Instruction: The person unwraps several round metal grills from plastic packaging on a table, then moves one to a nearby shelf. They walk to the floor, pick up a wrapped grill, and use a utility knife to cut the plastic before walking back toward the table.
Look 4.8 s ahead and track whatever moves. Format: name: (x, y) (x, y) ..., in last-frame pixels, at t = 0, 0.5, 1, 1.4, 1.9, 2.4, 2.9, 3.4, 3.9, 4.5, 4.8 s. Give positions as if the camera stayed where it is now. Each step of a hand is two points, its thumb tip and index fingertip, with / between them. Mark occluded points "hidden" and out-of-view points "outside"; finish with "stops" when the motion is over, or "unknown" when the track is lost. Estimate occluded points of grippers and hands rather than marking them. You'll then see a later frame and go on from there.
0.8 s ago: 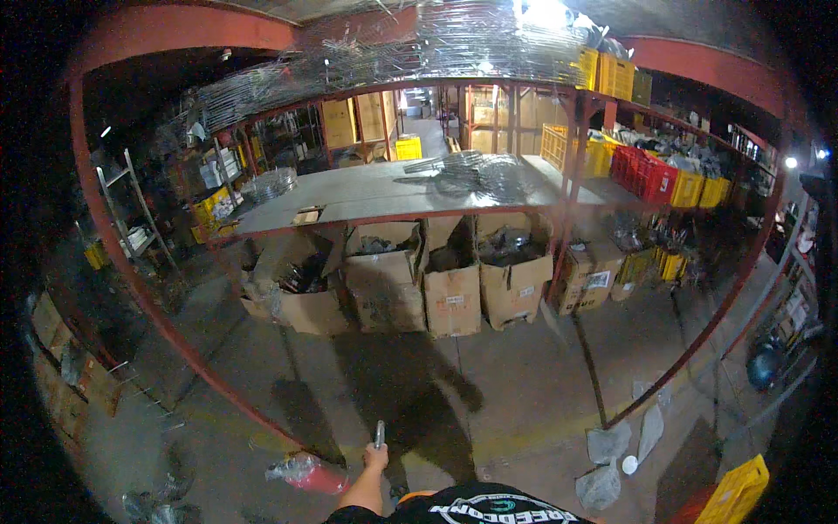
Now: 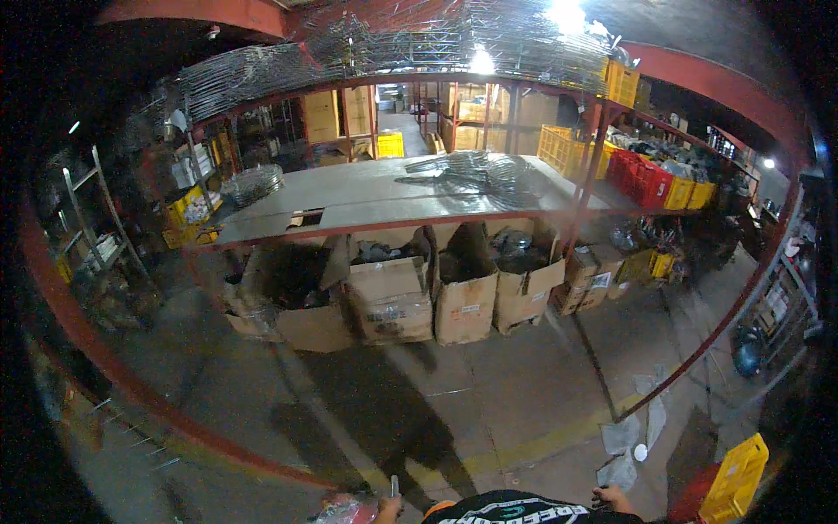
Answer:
utility knife: (394, 491) (394, 476) (443, 462) (548, 401) (581, 400) (566, 410) (578, 382) hidden hidden (620, 472) (651, 397)
left hand: (400, 493)/(392, 499) (401, 481)/(391, 486) (453, 469)/(448, 473) (558, 408)/(543, 406) (587, 405)/(575, 405) (545, 434)/(537, 432) (434, 517)/(424, 517) (424, 509)/(417, 508) (435, 501)/(429, 500) outside (445, 487)/(439, 487)
right hand: (592, 490)/(593, 493) (584, 451)/(585, 452) (572, 460)/(573, 460) (560, 415)/(549, 416) (583, 412)/(572, 412) (575, 418)/(570, 422) (590, 387)/(584, 373) (424, 381)/(393, 341) (361, 461)/(344, 438) (619, 473)/(616, 473) (656, 401)/(649, 402)

